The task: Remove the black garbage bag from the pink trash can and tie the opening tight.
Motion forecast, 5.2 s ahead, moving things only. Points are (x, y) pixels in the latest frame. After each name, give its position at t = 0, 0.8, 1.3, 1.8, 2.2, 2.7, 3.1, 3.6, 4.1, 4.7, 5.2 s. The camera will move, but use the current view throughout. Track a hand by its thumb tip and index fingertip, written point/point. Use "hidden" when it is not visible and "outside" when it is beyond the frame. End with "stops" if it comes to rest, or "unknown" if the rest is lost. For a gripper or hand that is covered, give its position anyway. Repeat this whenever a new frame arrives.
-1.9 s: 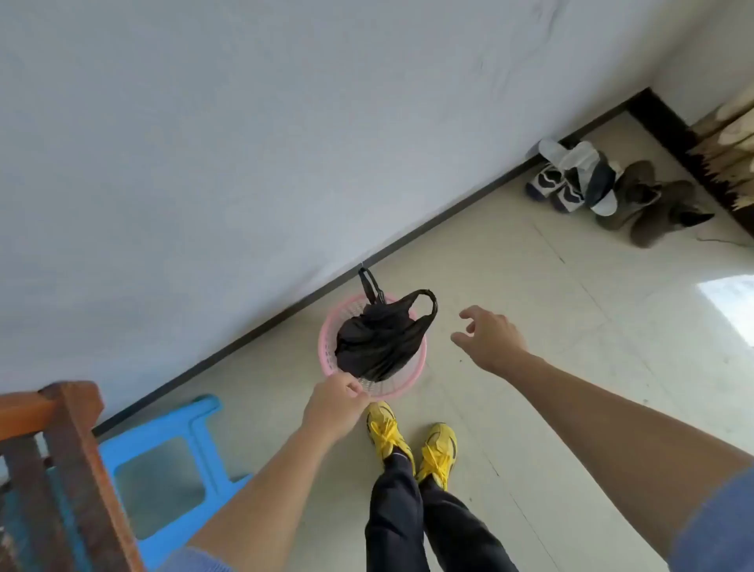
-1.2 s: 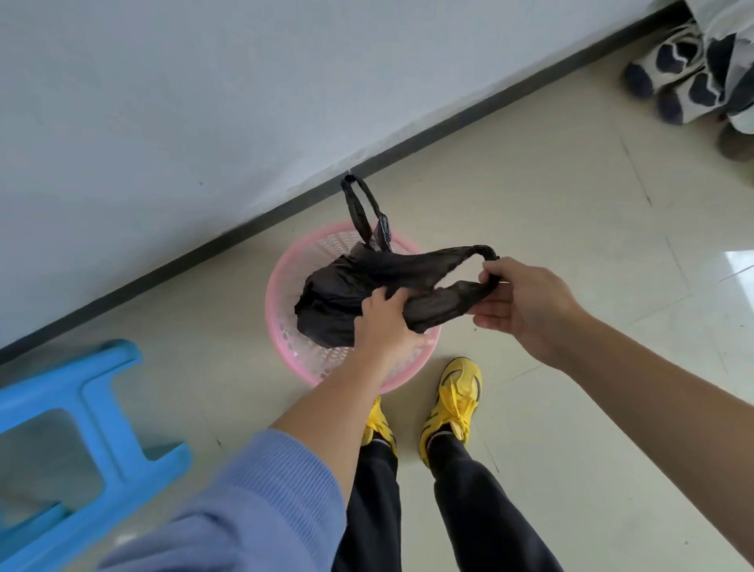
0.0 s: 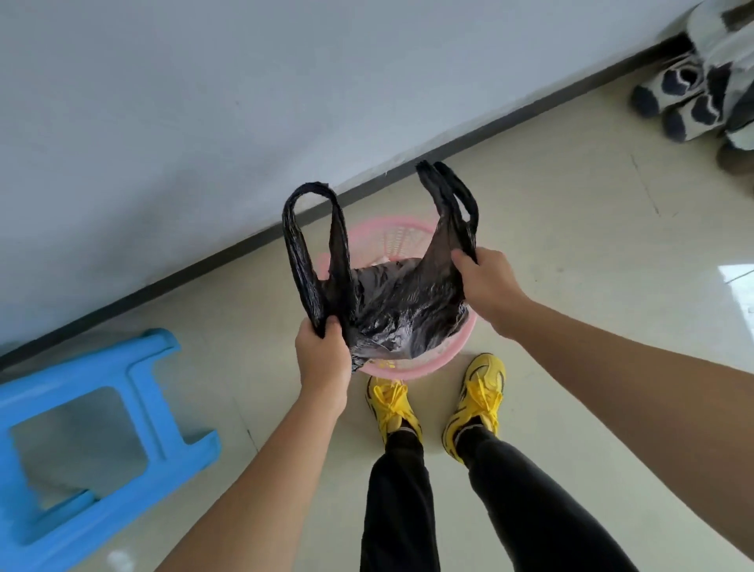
black garbage bag: (398, 309) outside (399, 470) (392, 442) (396, 447) (397, 451) (400, 466) (399, 464) (399, 463) (397, 445) (394, 450)
left hand: (330, 317)/(337, 312) outside (345, 450)/(341, 439) (374, 445)/(371, 410) (360, 443)/(368, 426) (380, 436)/(385, 426) (387, 439)/(391, 423) (382, 441)/(384, 447) (398, 457)/(396, 445) (348, 425)/(348, 426) (376, 437)/(364, 432)
right hand: (457, 247)/(454, 271) (558, 519)/(543, 528) (467, 428)/(461, 430) (418, 417)/(422, 399) (418, 437)/(401, 418) (418, 420)/(414, 422) (405, 456)/(399, 434) (418, 433)/(403, 434) (418, 421)/(425, 439) (451, 411)/(439, 413) (483, 413)/(475, 421)

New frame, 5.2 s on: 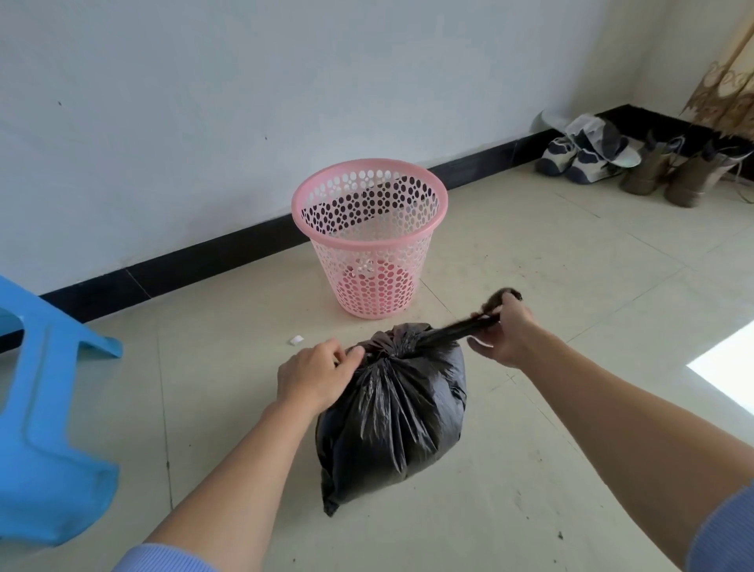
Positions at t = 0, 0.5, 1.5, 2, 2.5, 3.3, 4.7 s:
black garbage bag: (391, 410) (386, 417) (392, 415) (400, 361) (396, 395) (401, 421) (392, 422)
left hand: (359, 347)/(344, 364) (382, 380)/(345, 395) (388, 368)/(380, 369) (368, 350)/(349, 363) (345, 345)/(334, 347) (343, 317)/(343, 315) (392, 369)/(398, 363)
right hand: (494, 307)/(486, 313) (435, 319)/(437, 353) (409, 323)/(409, 339) (454, 278)/(440, 302) (418, 309)/(418, 329) (390, 327)/(412, 356) (428, 351)/(430, 346)

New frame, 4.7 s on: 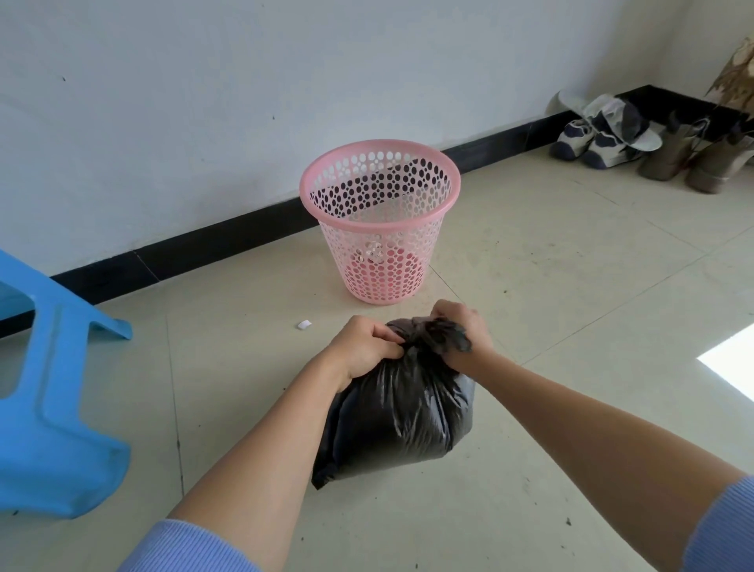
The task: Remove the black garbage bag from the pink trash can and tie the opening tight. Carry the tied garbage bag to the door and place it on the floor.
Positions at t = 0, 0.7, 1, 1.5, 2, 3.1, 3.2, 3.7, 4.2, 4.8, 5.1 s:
black garbage bag: (401, 407) (416, 420) (414, 414) (422, 418) (419, 412) outside hidden hidden hidden hidden hidden
left hand: (401, 353)/(407, 348) (423, 367)/(422, 356) (403, 349)/(410, 355) (416, 335)/(413, 337) (377, 337)/(376, 336) (350, 141)/(367, 130) unknown
right hand: (437, 337)/(440, 331) (470, 311)/(465, 325) (475, 312)/(469, 324) (492, 295)/(483, 306) (499, 283)/(488, 304) outside unknown

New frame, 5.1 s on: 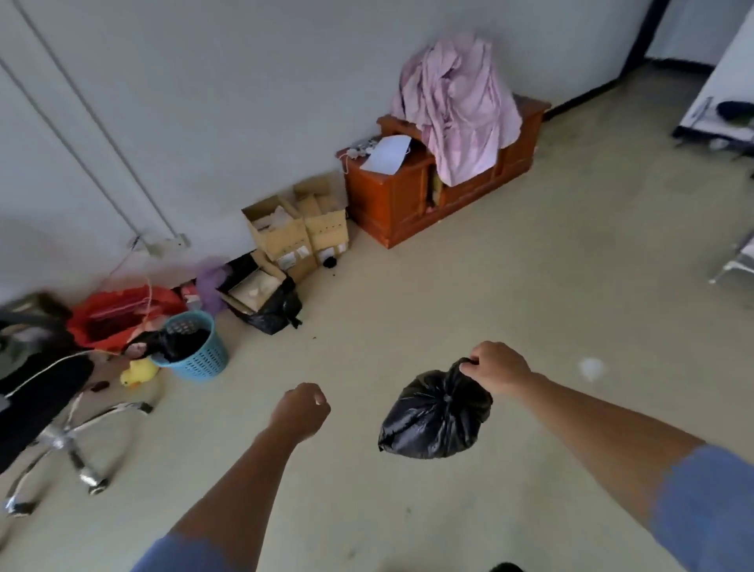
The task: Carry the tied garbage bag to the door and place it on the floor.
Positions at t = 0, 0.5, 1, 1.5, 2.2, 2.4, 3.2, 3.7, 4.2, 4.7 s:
black garbage bag: (436, 414) (514, 346) (551, 268) (577, 210) (633, 159) (637, 138) (651, 107) (658, 79) (666, 72) (669, 59)
left hand: (323, 405)/(325, 405) (435, 235)/(435, 238) (490, 156)/(489, 160) (557, 102)/(558, 101) (605, 64)/(604, 66) (618, 47)/(617, 48) (631, 31)/(629, 34) (649, 12)/(647, 14) (657, 9)/(656, 10) (661, 3)/(659, 6)
right hand: (468, 367)/(488, 371) (534, 251)/(546, 250) (581, 169)/(589, 168) (618, 111)/(621, 112) (667, 66)/(670, 67) (678, 47)/(679, 51) (679, 25)/(682, 27) (689, 6)/(690, 10) (692, 3)/(695, 0) (692, 0)/outside

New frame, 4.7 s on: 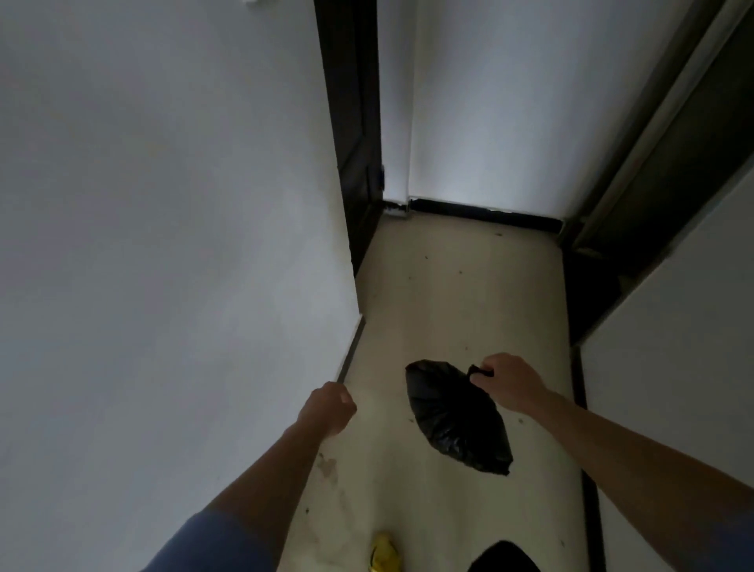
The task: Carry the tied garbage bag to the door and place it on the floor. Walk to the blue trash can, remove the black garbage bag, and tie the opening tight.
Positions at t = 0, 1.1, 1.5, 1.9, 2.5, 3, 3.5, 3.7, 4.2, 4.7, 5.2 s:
black garbage bag: (457, 416) (389, 337) (386, 345) (394, 343) (394, 343) hidden hidden hidden hidden hidden hidden
left hand: (348, 403)/(349, 406) (364, 325)/(366, 327) (359, 331)/(361, 334) (370, 302)/(372, 306) (420, 409)/(421, 411) outside unknown
right hand: (475, 379)/(496, 386) (392, 296)/(397, 292) (391, 306)/(391, 306) (402, 281)/(399, 281) (402, 317)/(398, 324) outside unknown

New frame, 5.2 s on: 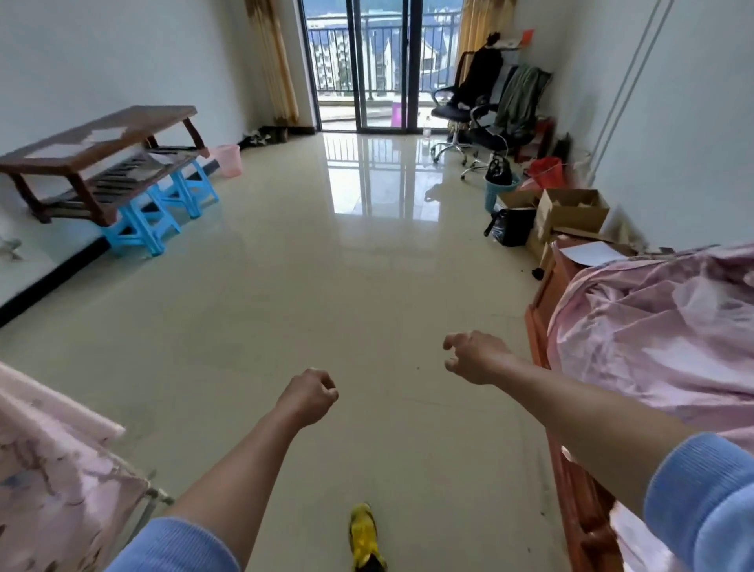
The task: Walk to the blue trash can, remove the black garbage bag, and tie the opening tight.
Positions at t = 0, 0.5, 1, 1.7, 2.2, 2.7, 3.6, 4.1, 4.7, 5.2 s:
black garbage bag: (498, 172) (498, 172) (498, 172) (498, 172) (498, 172) (498, 172) (498, 172) (505, 173) (510, 155) (501, 135)
left hand: (334, 393)/(335, 397) (363, 219)/(363, 222) (370, 157)/(370, 160) (384, 115)/(384, 117) (407, 99)/(408, 100) (444, 93)/(445, 93) (499, 118)/(498, 117) (501, 159)/(501, 162) (507, 142)/(504, 137) (501, 121)/(497, 117)
right hand: (445, 359)/(445, 344) (433, 217)/(438, 215) (422, 149)/(426, 150) (421, 120)/(425, 122) (439, 105)/(443, 107) (470, 103)/(474, 106) (509, 130)/(510, 135) (496, 163)/(497, 170) (500, 154)/(498, 154) (492, 139)/(491, 136)

